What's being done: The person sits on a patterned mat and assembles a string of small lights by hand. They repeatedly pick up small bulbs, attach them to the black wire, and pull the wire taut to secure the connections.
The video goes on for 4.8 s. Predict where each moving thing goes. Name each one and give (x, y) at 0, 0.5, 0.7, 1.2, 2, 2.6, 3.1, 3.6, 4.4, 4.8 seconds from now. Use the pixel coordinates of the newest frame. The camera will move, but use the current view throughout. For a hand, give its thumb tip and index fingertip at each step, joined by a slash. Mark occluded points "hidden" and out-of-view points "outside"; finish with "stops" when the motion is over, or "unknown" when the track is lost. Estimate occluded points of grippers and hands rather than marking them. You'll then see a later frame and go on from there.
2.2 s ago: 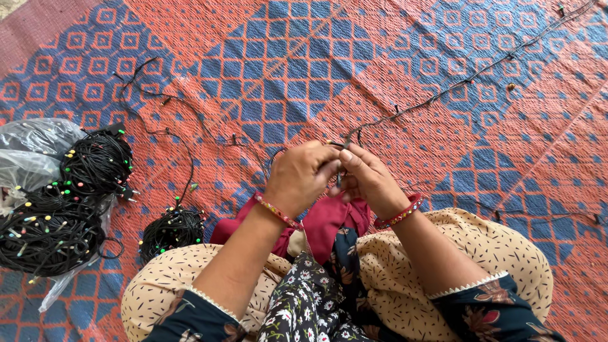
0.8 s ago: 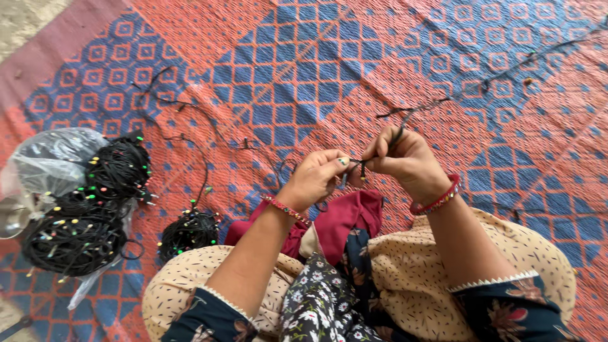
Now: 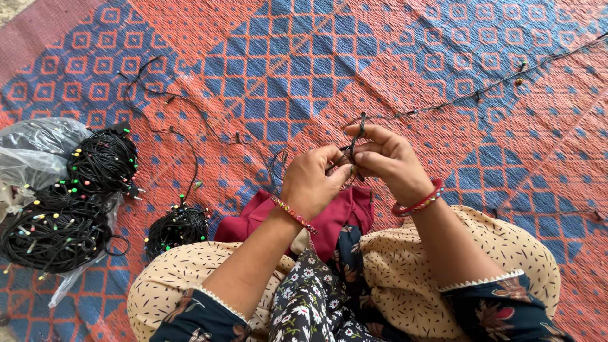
black wire string of small lights: (350, 152) (342, 142) (336, 143) (334, 132) (345, 148) (335, 142) (350, 148) (354, 134) (324, 139) (327, 142)
left hand: (349, 169)/(344, 168) (326, 139)/(325, 152) (309, 132)/(319, 143) (238, 101)/(242, 115) (191, 193)/(174, 163) (309, 140)/(321, 136) (331, 171)/(333, 141) (314, 135)/(319, 138) (320, 149)/(325, 147) (319, 155)/(317, 157)
right hand: (357, 157)/(349, 130) (364, 150)/(354, 125) (370, 158)/(349, 134) (393, 144)/(383, 138) (369, 155)/(359, 151) (346, 192)/(326, 190) (374, 136)/(356, 125) (404, 119)/(403, 98) (336, 159)/(326, 145) (330, 171)/(325, 163)

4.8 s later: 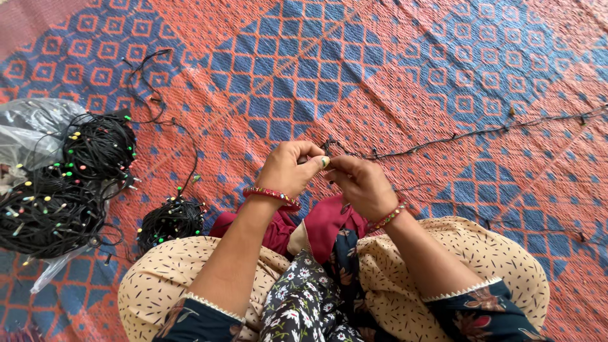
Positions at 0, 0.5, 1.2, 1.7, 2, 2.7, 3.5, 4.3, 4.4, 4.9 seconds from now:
black wire string of small lights: (331, 148) (323, 150) (319, 121) (318, 120) (332, 141) (322, 139) (330, 159) (343, 117) (342, 113) (332, 146)
left hand: (322, 160)/(320, 163) (301, 163)/(313, 155) (231, 130)/(240, 130) (275, 109)/(282, 113) (291, 117)/(283, 117) (303, 131)/(308, 143) (308, 147)/(306, 143) (258, 121)/(256, 121) (248, 112)/(251, 115) (272, 141)/(279, 151)
right hand: (332, 177)/(326, 169) (340, 164)/(332, 166) (421, 113)/(411, 117) (393, 126)/(382, 121) (411, 119)/(399, 116) (426, 156)/(405, 171) (353, 168)/(360, 194) (426, 108)/(425, 114) (425, 111)/(428, 113) (375, 108)/(386, 114)

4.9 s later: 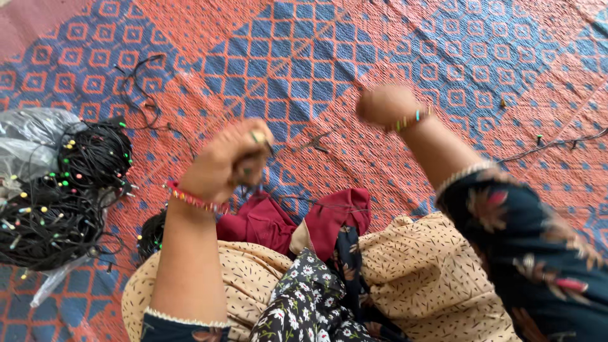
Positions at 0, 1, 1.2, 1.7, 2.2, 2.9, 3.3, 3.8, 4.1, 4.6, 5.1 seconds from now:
black wire string of small lights: (316, 142) (230, 92) (285, 153) (191, 94) (307, 118) (308, 135) (287, 160) (312, 141) (320, 138) (310, 139) (307, 153)
left hand: (256, 136)/(263, 146) (167, 104)/(171, 106) (200, 131)/(208, 137) (167, 107)/(166, 106) (252, 117)/(257, 115) (238, 122)/(242, 124) (207, 107)/(217, 110) (270, 131)/(262, 113) (279, 157)/(279, 134) (245, 124)/(241, 121) (298, 140)/(298, 148)
right hand: (356, 105)/(367, 111) (394, 109)/(381, 101) (418, 70)/(407, 65) (443, 31)/(439, 24) (348, 113)/(345, 93) (359, 147)/(349, 158) (335, 203)/(338, 205) (366, 135)/(358, 137) (381, 117)/(372, 119) (396, 165)/(380, 158) (331, 167)/(327, 159)

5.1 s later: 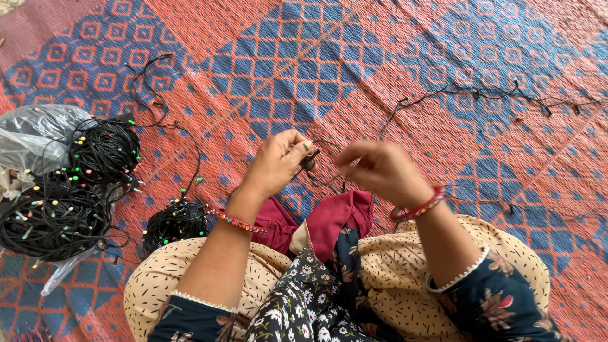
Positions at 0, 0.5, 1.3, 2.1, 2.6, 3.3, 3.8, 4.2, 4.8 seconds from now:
black wire string of small lights: (318, 157) (312, 152) (326, 153) (331, 149) (330, 153) (324, 149) (333, 136) (328, 172) (337, 150)
left hand: (310, 143)/(310, 151) (304, 132)/(308, 139) (319, 150)/(323, 145) (317, 159)/(319, 151) (320, 155)/(320, 148) (323, 158)/(322, 150) (310, 152)/(319, 144) (320, 167)/(323, 162) (312, 166)/(311, 163)
right hand: (343, 172)/(338, 163) (318, 168)/(315, 142) (338, 150)/(332, 145) (354, 134)/(349, 128) (332, 160)/(326, 146) (333, 158)/(329, 139) (356, 245)/(339, 246) (341, 167)/(344, 175) (358, 153)/(367, 147)

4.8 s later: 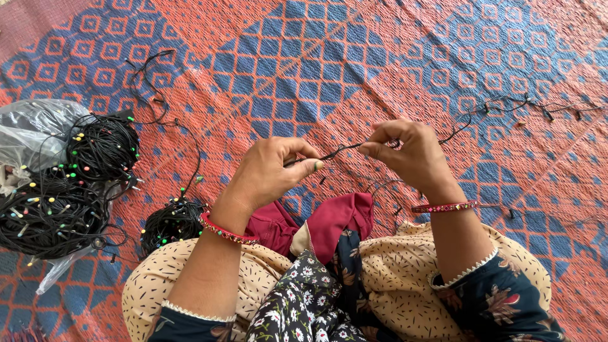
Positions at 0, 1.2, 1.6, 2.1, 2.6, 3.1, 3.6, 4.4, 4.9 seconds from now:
black wire string of small lights: (340, 149) (311, 137) (322, 112) (325, 145) (352, 137) (335, 130) (347, 143) (321, 132) (334, 142)
left hand: (316, 166)/(314, 162) (201, 95)/(203, 98) (241, 150)/(244, 154) (232, 123)/(228, 127) (299, 168)/(296, 167) (261, 119)/(261, 118) (283, 145)/(281, 144) (303, 143)/(320, 135) (313, 161)/(322, 137)
right hand: (361, 152)/(371, 147) (396, 169)/(396, 170) (399, 79)/(407, 72) (411, 160)/(402, 163) (461, 82)/(456, 67) (400, 146)/(397, 137) (482, 97)/(466, 134) (340, 163)/(324, 146) (351, 148)/(338, 143)

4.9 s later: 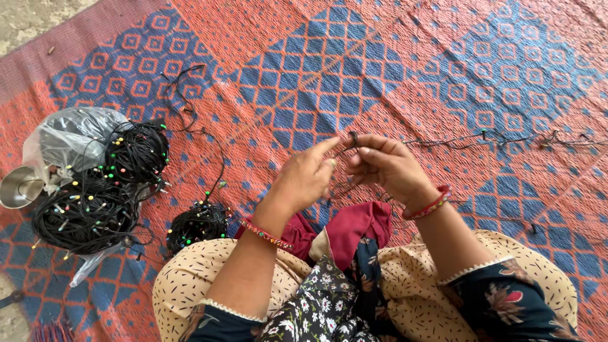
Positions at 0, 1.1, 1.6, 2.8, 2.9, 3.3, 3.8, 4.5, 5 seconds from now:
black wire string of small lights: (351, 143) (333, 143) (368, 140) (379, 125) (384, 130) (365, 143) (352, 143) (327, 169) (341, 176)
left hand: (332, 160)/(341, 137) (332, 138)/(336, 146) (334, 161)/(326, 160) (320, 153)/(322, 155) (325, 169)/(324, 169) (308, 133)/(307, 131) (266, 120)/(269, 120) (171, 110)/(169, 105) (256, 112)/(255, 108)
right hand: (368, 149)/(355, 144) (339, 168)/(331, 139) (455, 102)/(436, 115) (408, 131)/(431, 94) (465, 101)/(448, 85) (449, 114)/(446, 146) (424, 155)/(431, 145) (415, 222)/(398, 220) (440, 95)/(451, 76)

